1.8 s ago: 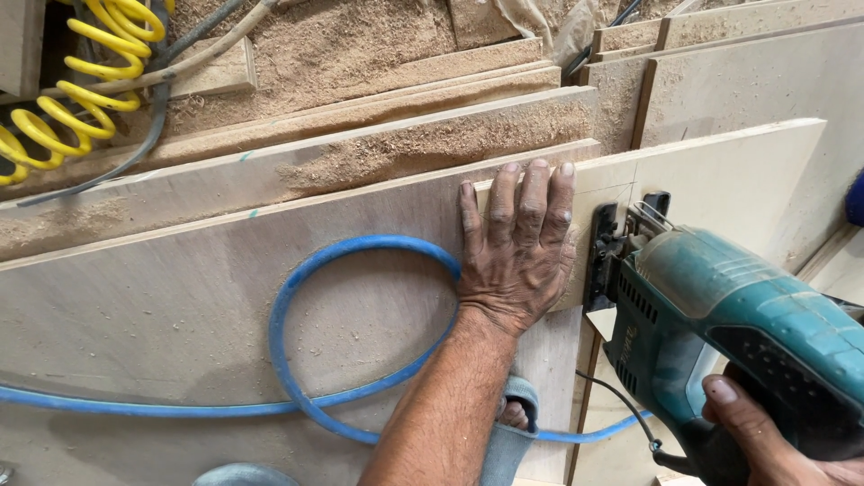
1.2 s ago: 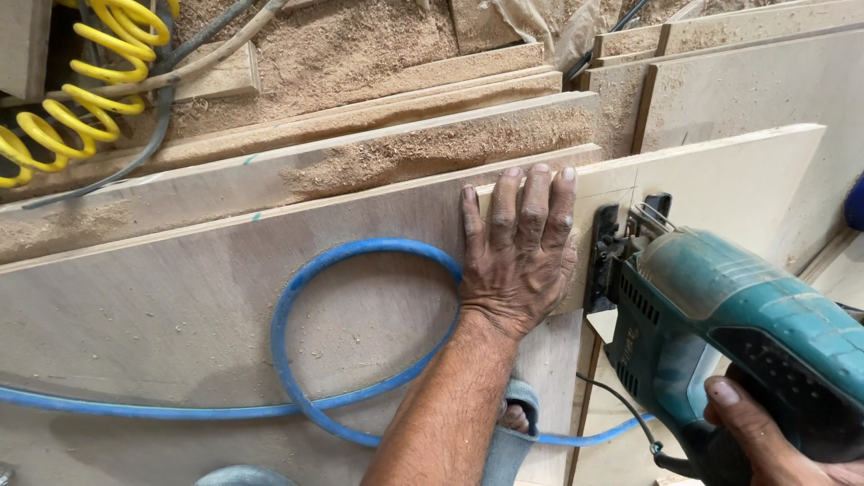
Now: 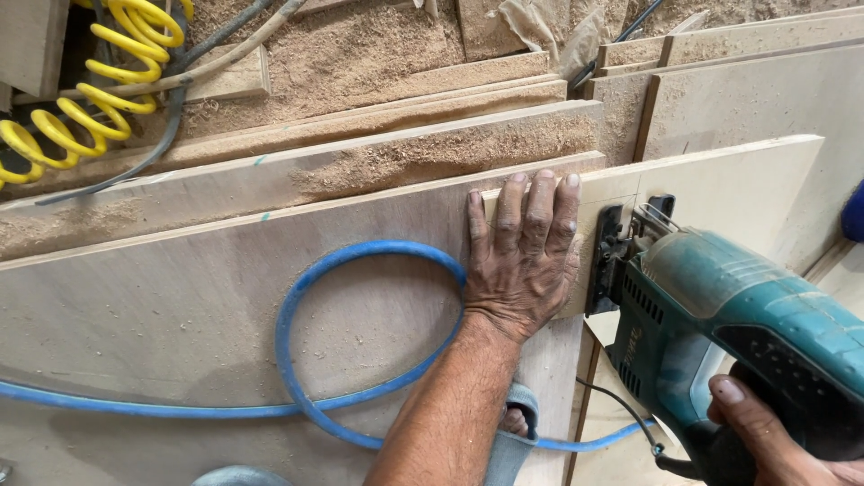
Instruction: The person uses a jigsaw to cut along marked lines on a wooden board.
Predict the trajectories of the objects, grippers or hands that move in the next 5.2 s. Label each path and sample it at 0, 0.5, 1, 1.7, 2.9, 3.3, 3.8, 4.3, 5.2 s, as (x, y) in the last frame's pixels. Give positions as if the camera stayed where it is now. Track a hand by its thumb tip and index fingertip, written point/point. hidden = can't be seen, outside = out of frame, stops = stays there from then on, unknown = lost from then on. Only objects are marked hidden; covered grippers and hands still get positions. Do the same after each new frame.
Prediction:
teal jigsaw: (725, 332) (728, 330) (729, 326) (731, 322) (732, 317) (734, 316) (734, 313) (735, 310) (737, 306)
right hand: (716, 373)/(728, 380) (717, 368)/(730, 380) (719, 367)/(731, 364) (719, 359)/(743, 367) (726, 355)/(739, 370) (728, 355)/(738, 374) (729, 354)/(737, 381) (730, 348)/(744, 358) (734, 344)/(740, 368)

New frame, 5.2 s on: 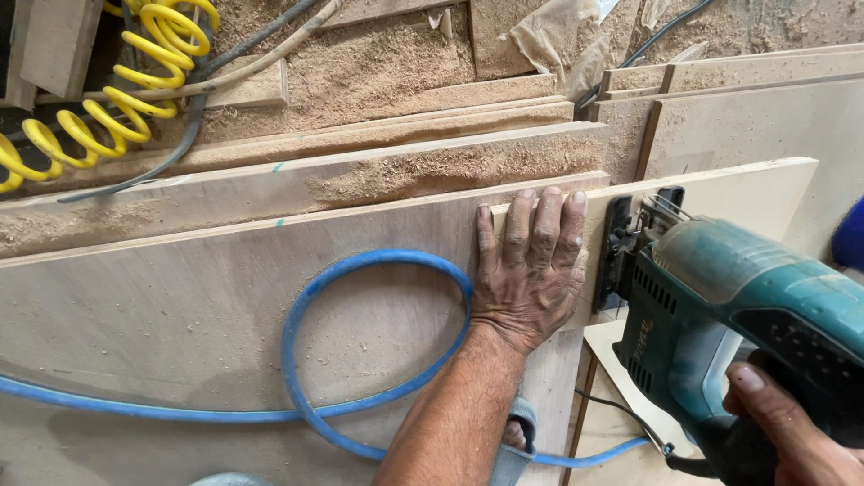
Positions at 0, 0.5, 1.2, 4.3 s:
pale plywood board with pencil lines: (645, 194) (644, 195) (644, 194) (589, 296)
left hand: (576, 245)/(580, 200) (577, 242)/(580, 199) (577, 246)/(580, 199) (591, 321)/(590, 230)

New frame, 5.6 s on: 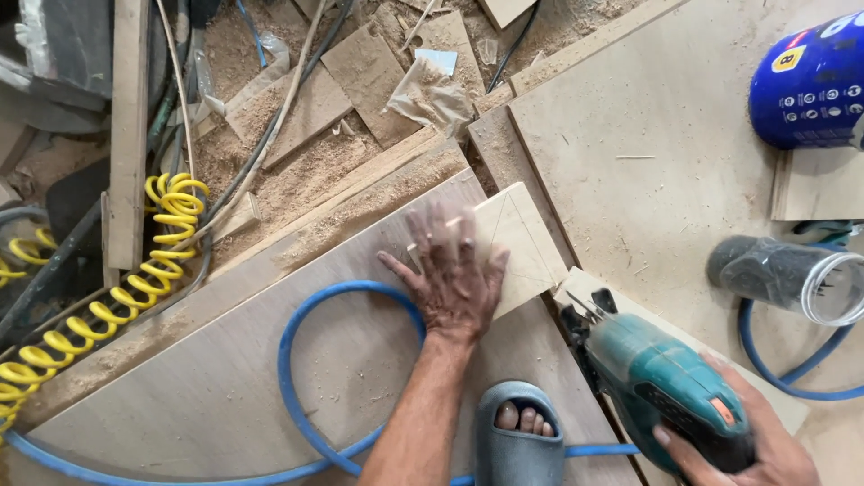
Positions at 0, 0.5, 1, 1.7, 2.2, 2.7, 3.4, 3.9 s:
teal jigsaw: (659, 385) (698, 413) (649, 377) (633, 359) stops
left hand: (509, 257)/(475, 216) (561, 290)/(551, 297) (489, 249)/(452, 220) (483, 242)/(448, 217) stops
right hand: (657, 431)/(708, 361) (695, 470)/(744, 399) (642, 424)/(699, 350) (624, 408)/(681, 334) (615, 396)/(669, 331) (615, 395)/(666, 326) (622, 397)/(673, 327) (625, 401)/(674, 327)

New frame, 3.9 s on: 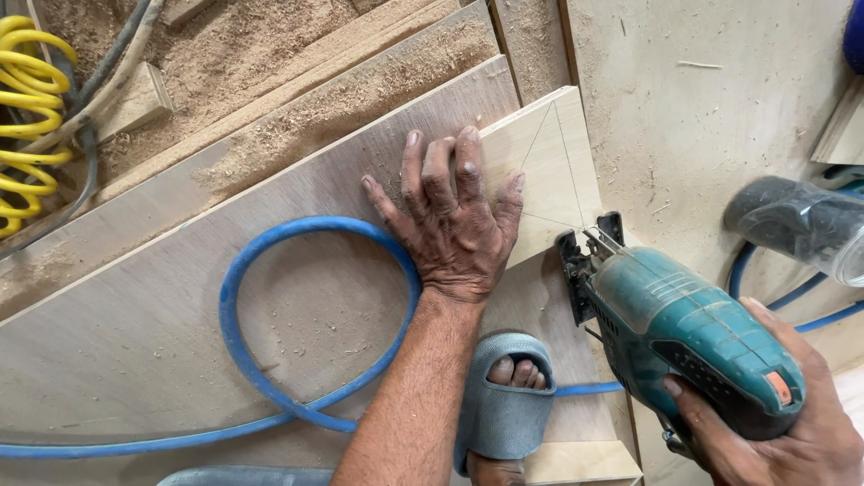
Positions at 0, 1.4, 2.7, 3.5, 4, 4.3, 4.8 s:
right hand: (673, 386)/(753, 305) (671, 379)/(752, 306) (669, 379)/(754, 297) (673, 379)/(752, 295) (672, 380)/(759, 291) stops

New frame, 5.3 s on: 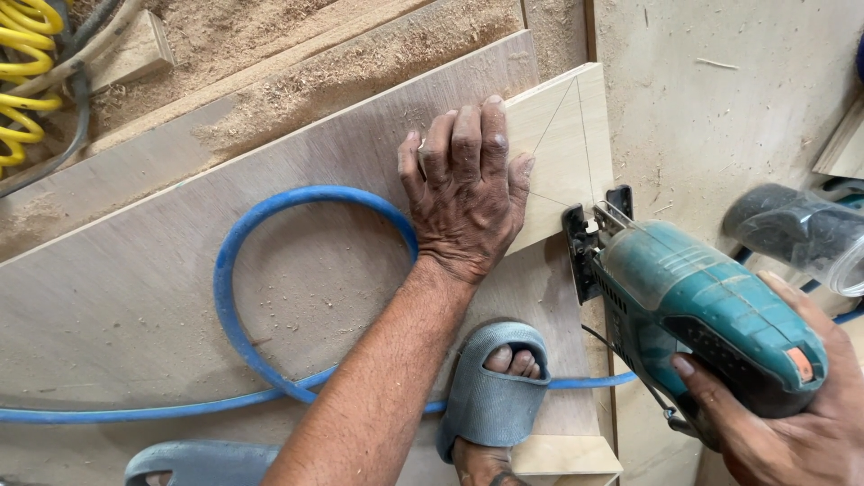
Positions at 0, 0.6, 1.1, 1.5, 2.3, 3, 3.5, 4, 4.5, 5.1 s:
teal jigsaw: (698, 309) (699, 307) (699, 305) (700, 303) (699, 297) (700, 292) (701, 290) (702, 286) (702, 282) (703, 279)
right hand: (679, 368)/(775, 282) (680, 362)/(775, 278) (679, 360)/(772, 269) (678, 353)/(740, 265) (676, 340)/(717, 281) (686, 353)/(770, 262) (685, 351)/(780, 255) (686, 347)/(781, 252) (683, 342)/(786, 243) (684, 336)/(788, 240)

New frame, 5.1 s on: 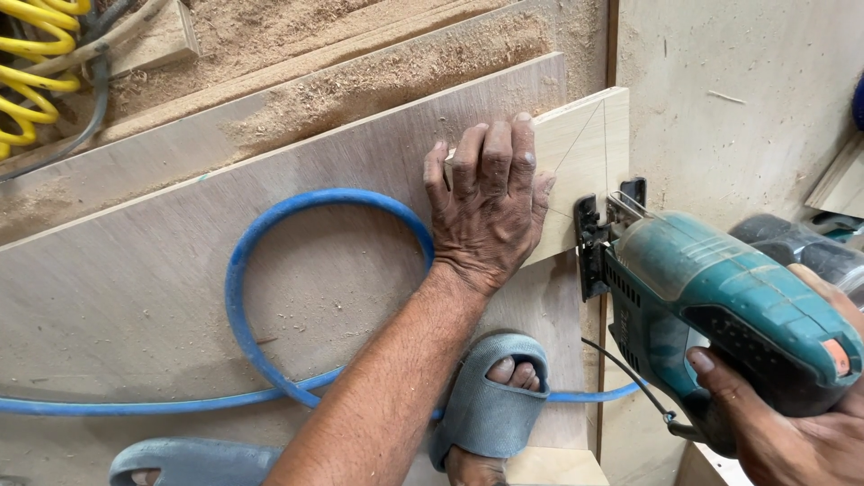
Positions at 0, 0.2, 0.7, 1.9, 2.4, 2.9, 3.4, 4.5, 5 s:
teal jigsaw: (720, 305) (720, 302) (721, 300) (724, 295) (726, 292) (725, 289) (726, 286) (718, 285) (709, 279)
pale plywood board with pencil lines: (558, 178) (557, 176) (557, 177) (556, 177) (557, 174) (557, 174) (557, 173) (556, 170) (552, 147)
left hand: (547, 176)/(521, 118) (547, 176)/(521, 117) (547, 174)/(521, 118) (546, 175)/(520, 117) (546, 173)/(521, 117) (545, 173)/(521, 116) (546, 174)/(521, 114) (534, 163)/(520, 117) (543, 134)/(517, 110)
right hand: (700, 360)/(804, 274) (700, 357)/(793, 275) (703, 356)/(792, 271) (704, 341)/(769, 266) (706, 338)/(756, 285) (707, 337)/(750, 286) (706, 330)/(744, 282) (697, 341)/(822, 253) (702, 334)/(776, 272)

